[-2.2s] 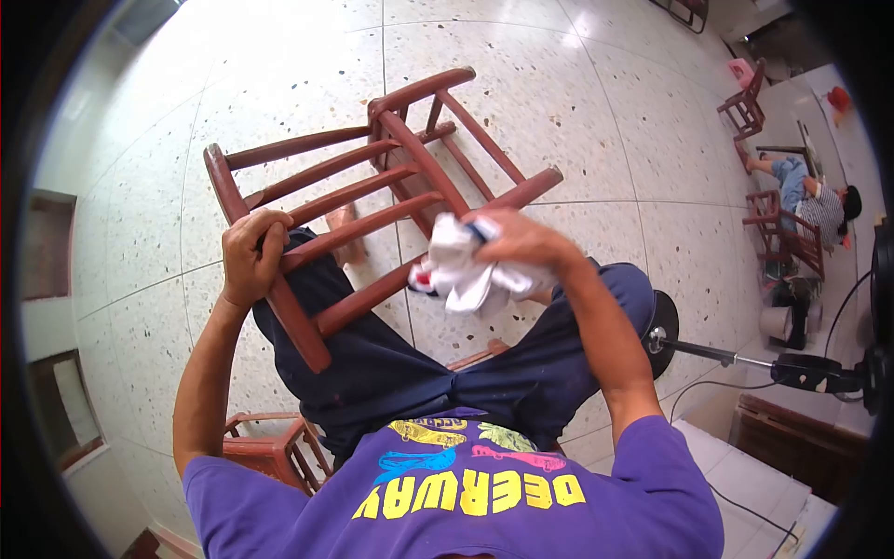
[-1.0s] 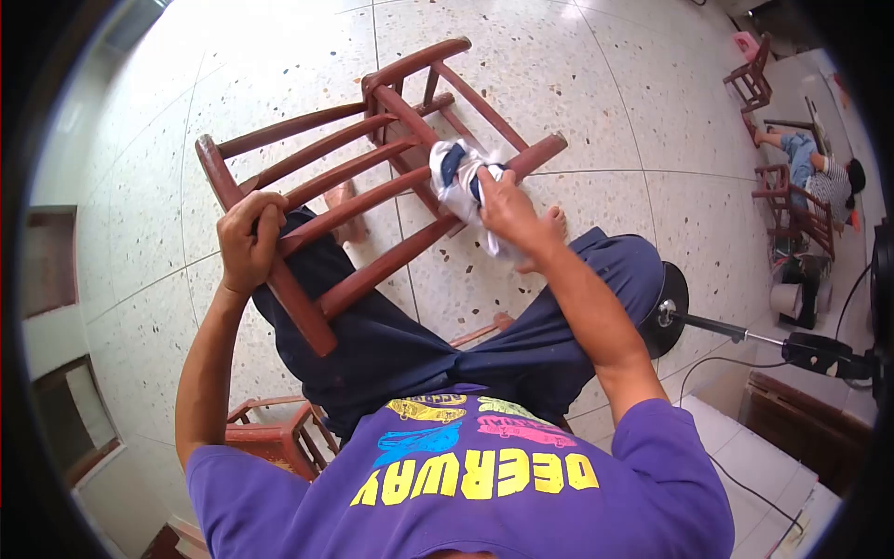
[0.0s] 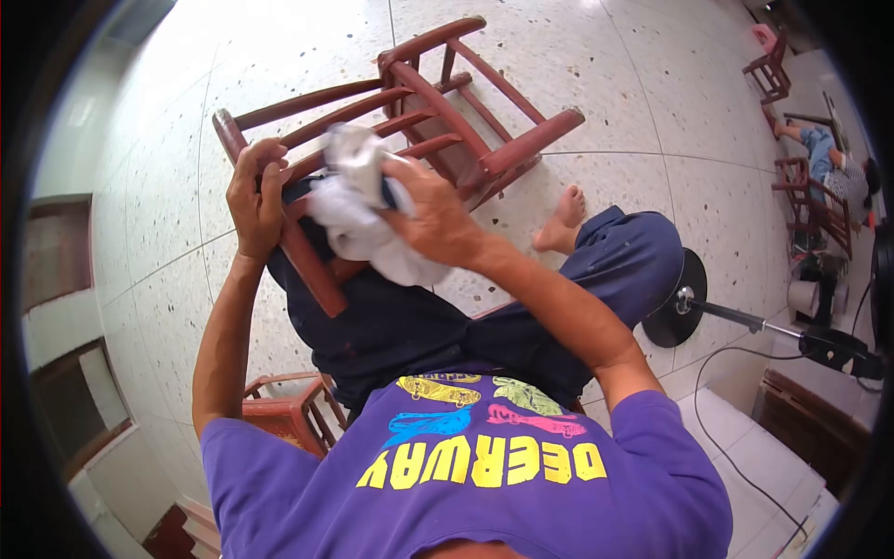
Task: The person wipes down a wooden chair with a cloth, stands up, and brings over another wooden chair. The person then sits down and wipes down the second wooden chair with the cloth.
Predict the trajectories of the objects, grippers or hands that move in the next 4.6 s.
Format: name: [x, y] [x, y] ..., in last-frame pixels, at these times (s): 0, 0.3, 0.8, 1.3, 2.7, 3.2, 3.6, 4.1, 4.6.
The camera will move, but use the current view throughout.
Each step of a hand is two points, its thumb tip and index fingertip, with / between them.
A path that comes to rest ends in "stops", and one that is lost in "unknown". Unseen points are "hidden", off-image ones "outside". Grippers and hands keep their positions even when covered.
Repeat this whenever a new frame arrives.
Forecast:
red-brown wooden chair: [412, 120] [402, 119] [395, 125] [409, 246] [431, 129] [519, 89] [513, 73] [440, 128] [441, 88]
white cloth with navy trim: [360, 198] [319, 164] [456, 138] [388, 130] [659, 36] [728, 37] outside [473, 1] [439, 161]
left hand: [273, 163]/[279, 143] [249, 170]/[257, 142] [254, 197]/[271, 168] [323, 184]/[339, 159] [616, 164]/[588, 101] outside outside outside outside
right hand: [379, 209]/[374, 163] [343, 165]/[343, 147] [483, 156]/[475, 136] [431, 135]/[418, 78] [719, 53]/[699, 41] [761, 44]/[774, 39] outside [470, 14]/outside [422, 181]/[422, 152]

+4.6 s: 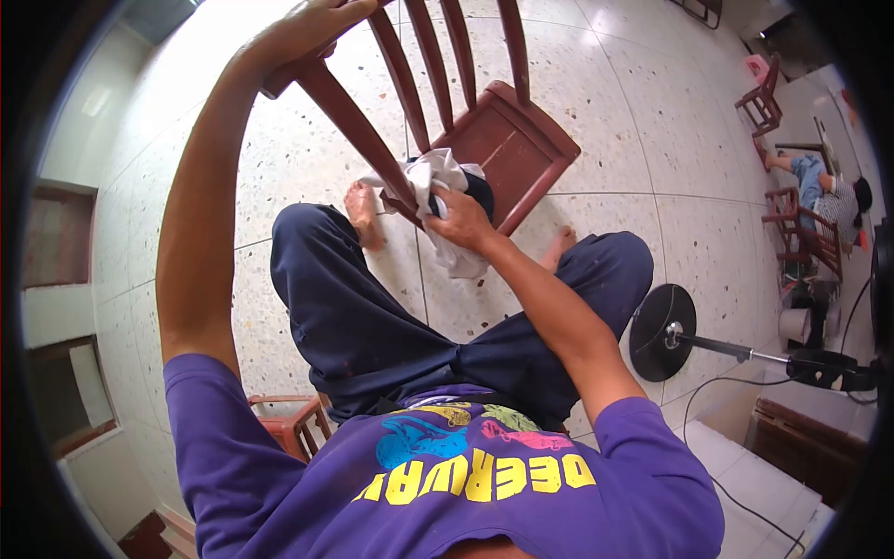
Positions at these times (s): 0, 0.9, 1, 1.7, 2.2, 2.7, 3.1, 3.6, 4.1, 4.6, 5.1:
red-brown wooden chair: [447, 133] [425, 171] [413, 156] [437, 150] [439, 159] [449, 156] [442, 155] [423, 179] [419, 170] [422, 174] [409, 161]
white cloth with navy trim: [440, 198] [485, 142] [459, 168] [526, 164] [492, 201] [492, 203] [488, 207] [415, 47] [435, 84] [416, 74] [447, 143]
left hand: [375, 3]/[342, 18] [322, 62]/[298, 87] [303, 80]/[288, 102] [368, 10]/[338, 35] [372, 38]/[358, 34] [401, 22]/[380, 23] outside/[381, 17] [377, 13]/[371, 34] stops
right hand: [424, 217]/[424, 189] [472, 163]/[472, 140] [437, 181]/[440, 160] [519, 185]/[529, 164] [480, 223]/[485, 203] [484, 230]/[481, 207] [477, 222]/[474, 199] [429, 18]/[429, 4] [416, 84]/[445, 55] [397, 86]/[416, 54] [423, 156]/[441, 124]

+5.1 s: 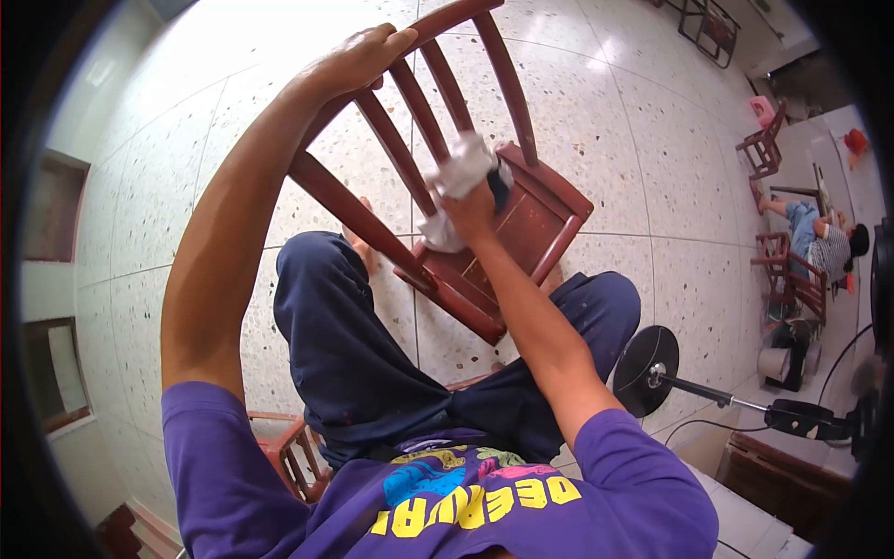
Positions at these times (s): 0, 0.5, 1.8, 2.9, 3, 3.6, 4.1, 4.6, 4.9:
red-brown wooden chair: [429, 207] [445, 229] [458, 212] [452, 208] [450, 218] [460, 216] [470, 207] stops
white cloth with navy trim: [464, 182] [408, 115] [521, 213] [588, 202] [578, 222] [500, 325] stops
left hand: [415, 32]/[397, 52] [413, 36]/[405, 40] [423, 48]/[394, 48] [418, 44]/[390, 50] [420, 49]/[378, 42] [422, 45]/[387, 56] [410, 40]/[382, 55] stops
right hand: [437, 193]/[459, 160] [362, 154]/[391, 98] [522, 211]/[522, 197] [568, 208]/[560, 183] [568, 222]/[564, 198] [485, 313]/[496, 286] [486, 311]/[492, 283] stops

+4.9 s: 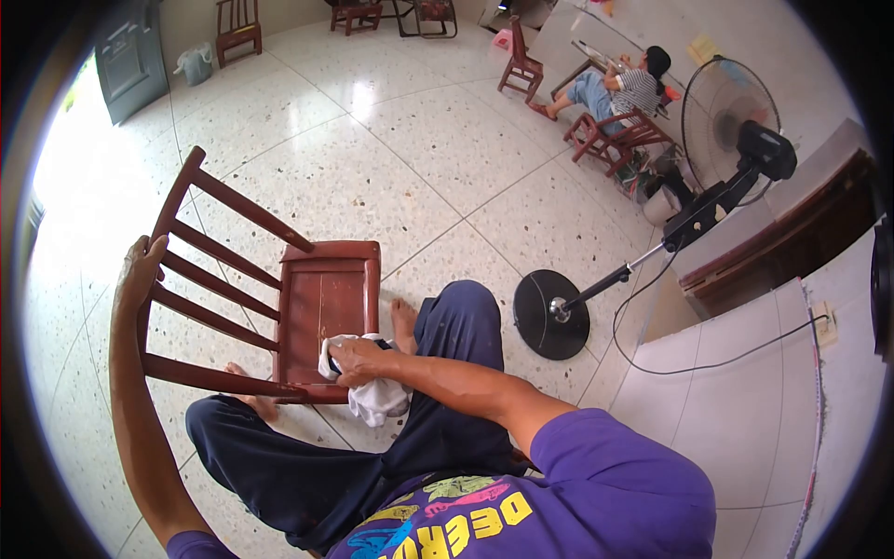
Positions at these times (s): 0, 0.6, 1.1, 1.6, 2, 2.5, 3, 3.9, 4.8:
red-brown wooden chair: [277, 316] [277, 316] [276, 316] [276, 316] [277, 316] [288, 302] [288, 302] [273, 299] [295, 350]
white cloth with navy trim: [366, 377] [367, 376] [365, 376] [364, 377] [364, 377] [340, 362] [360, 355] [341, 341] [368, 252]
left hand: [162, 235]/[158, 252] [163, 235]/[159, 252] [163, 235]/[159, 253] [163, 235]/[159, 253] [164, 236]/[159, 251] [132, 235]/[179, 226] [327, 264]/[379, 277] [187, 220]/[163, 217] [169, 267]/[156, 260]
right hand: [347, 378]/[336, 353] [344, 378]/[335, 352] [342, 377]/[336, 355] [343, 377]/[333, 351] [343, 376]/[333, 352] [313, 346]/[307, 341] [354, 300]/[338, 318] [339, 298]/[326, 313] [367, 209]/[367, 217]

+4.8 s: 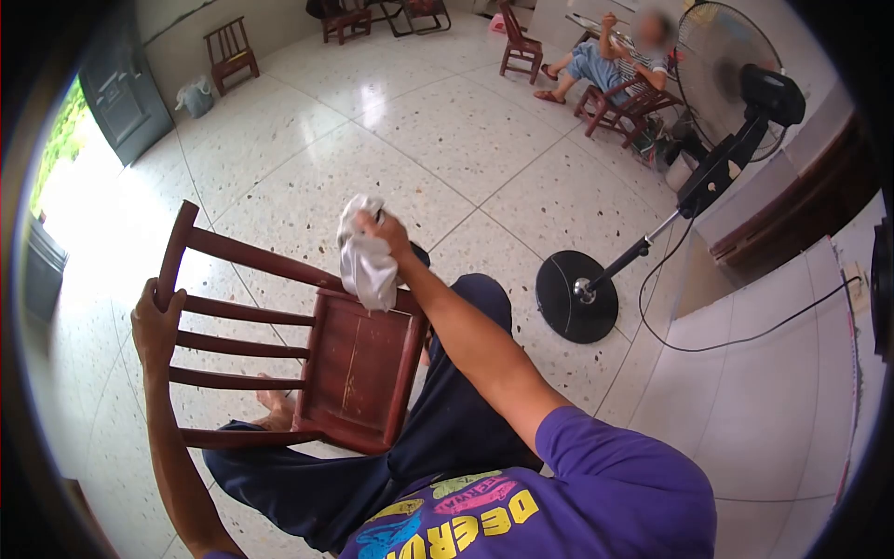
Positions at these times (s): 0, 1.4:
red-brown wooden chair: [304, 355] [279, 343]
white cloth with navy trim: [367, 254] [337, 305]
left hand: [178, 292]/[166, 288] [123, 262]/[134, 269]
right hand: [359, 213]/[364, 221] [325, 301]/[331, 267]

